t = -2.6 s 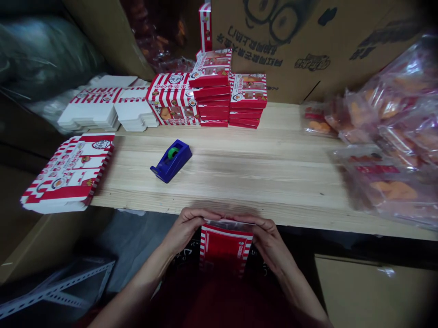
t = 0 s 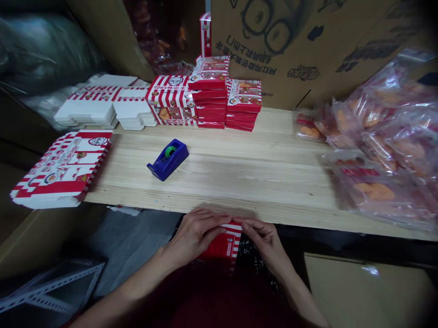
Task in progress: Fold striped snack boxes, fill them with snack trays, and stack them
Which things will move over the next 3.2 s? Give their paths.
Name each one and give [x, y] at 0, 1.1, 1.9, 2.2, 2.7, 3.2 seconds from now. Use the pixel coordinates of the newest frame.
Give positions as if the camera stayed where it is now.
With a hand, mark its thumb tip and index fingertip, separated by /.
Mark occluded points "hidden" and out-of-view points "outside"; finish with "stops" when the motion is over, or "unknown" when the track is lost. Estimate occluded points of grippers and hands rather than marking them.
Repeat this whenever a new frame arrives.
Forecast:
red and white striped snack box: [220, 244] [216, 245] [214, 243] [215, 248] [211, 243] hidden
left hand: [225, 231]/[237, 219] [222, 223]/[232, 223] [190, 201]/[194, 191] [156, 161]/[152, 166] [151, 160]/[153, 165] [149, 173]/[148, 178]
right hand: [242, 224]/[235, 218] [234, 232]/[230, 220] [230, 224]/[219, 216] [233, 233]/[223, 222] [231, 230]/[221, 220] unknown

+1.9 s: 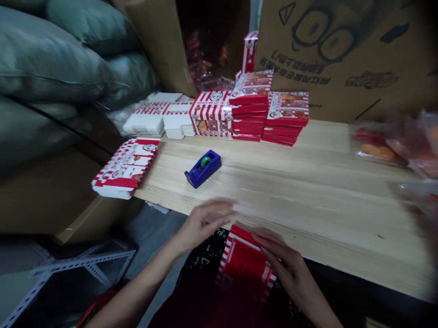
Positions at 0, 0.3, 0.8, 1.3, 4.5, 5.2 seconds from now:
red and white striped snack box: [246, 267] [247, 272] [245, 265] hidden [295, 99] [295, 99]
red and white striped snack box: [127, 165] [127, 165] [127, 165] [127, 165] hidden [252, 246]
left hand: [223, 214]/[227, 204] [193, 170]/[189, 173] [190, 169]/[190, 173] [186, 179]/[184, 184] [237, 226]/[232, 202] [249, 249]/[250, 241]
right hand: [264, 249]/[251, 235] [266, 260]/[255, 245] [265, 256]/[254, 242] unknown

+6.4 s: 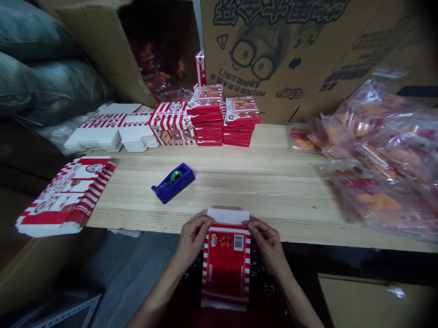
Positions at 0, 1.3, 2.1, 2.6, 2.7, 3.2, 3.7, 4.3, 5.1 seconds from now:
red and white striped snack box: [227, 261] [232, 264] [233, 275] [228, 268] [228, 268] [228, 272] [236, 244] [248, 199] [232, 199]
left hand: [211, 222]/[214, 228] [224, 225]/[234, 216] [219, 247]/[234, 238] [159, 183]/[156, 187] [161, 189]/[157, 192] [155, 193]/[155, 198] [158, 199]/[160, 199] [245, 199]/[219, 173] [227, 185]/[226, 180]
right hand: [249, 226]/[245, 227] [244, 228]/[235, 223] [245, 247]/[239, 242] [241, 244]/[234, 239] [240, 244]/[233, 238] [239, 247]/[231, 240] unknown

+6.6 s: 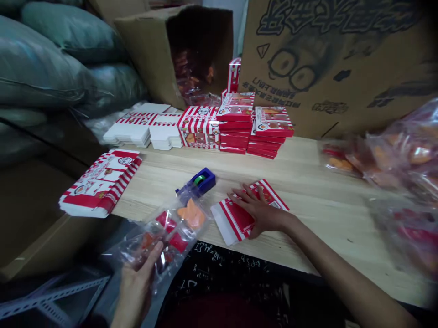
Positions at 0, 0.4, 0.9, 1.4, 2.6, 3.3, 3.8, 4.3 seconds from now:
red and white striped snack box: [250, 210] [263, 223] [265, 229] [266, 237] [250, 244] [244, 282] [237, 280] [237, 278]
snack tray in clear wrapper: [164, 239] [192, 247] [179, 226] [200, 244] [225, 242] [246, 265] [239, 264] [237, 257]
left hand: [165, 242]/[159, 234] [184, 245]/[183, 248] [173, 229]/[172, 223] [197, 239]/[197, 232] [225, 241]/[236, 229] [226, 248]/[233, 241] [226, 252]/[228, 239] [224, 245]/[227, 242]
right hand: [250, 235]/[227, 197] [251, 244]/[237, 202] [254, 248]/[241, 206] [251, 257]/[236, 212] [229, 254]/[247, 211] unknown

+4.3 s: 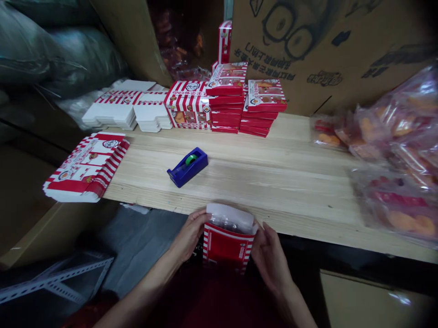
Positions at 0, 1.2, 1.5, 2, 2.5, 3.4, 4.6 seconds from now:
red and white striped snack box: [229, 242] [228, 251] [229, 253] [230, 251] [227, 252] [228, 255] [274, 204]
left hand: [216, 216]/[220, 214] [221, 230]/[228, 220] [223, 225]/[233, 221] [231, 221]/[241, 214] [227, 220]/[234, 219] [221, 232]/[232, 226] [167, 177]/[163, 182]
right hand: [259, 220]/[243, 217] [250, 237]/[243, 227] [249, 234]/[242, 228] [243, 224]/[236, 216] [240, 223]/[232, 218] [239, 236]/[231, 226] [295, 208]/[301, 191]

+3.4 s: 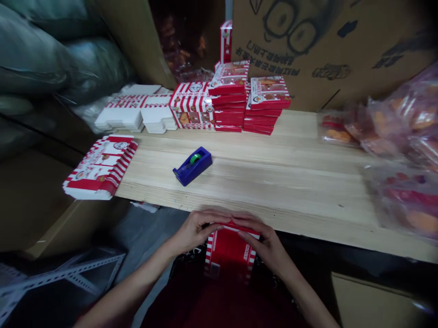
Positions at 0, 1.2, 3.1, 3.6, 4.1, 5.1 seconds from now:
red and white striped snack box: [231, 251] [276, 201] [278, 177] [272, 79] [270, 84] [270, 84]
red and white striped snack box: [101, 164] [101, 164] hidden hidden hidden [257, 222]
left hand: [224, 229]/[235, 223] [172, 176]/[169, 181] unknown
right hand: [242, 234]/[235, 224] [296, 205]/[302, 187] [304, 201]/[316, 179] [287, 66]/[289, 66] [255, 142]/[244, 138] [261, 234]/[256, 222]

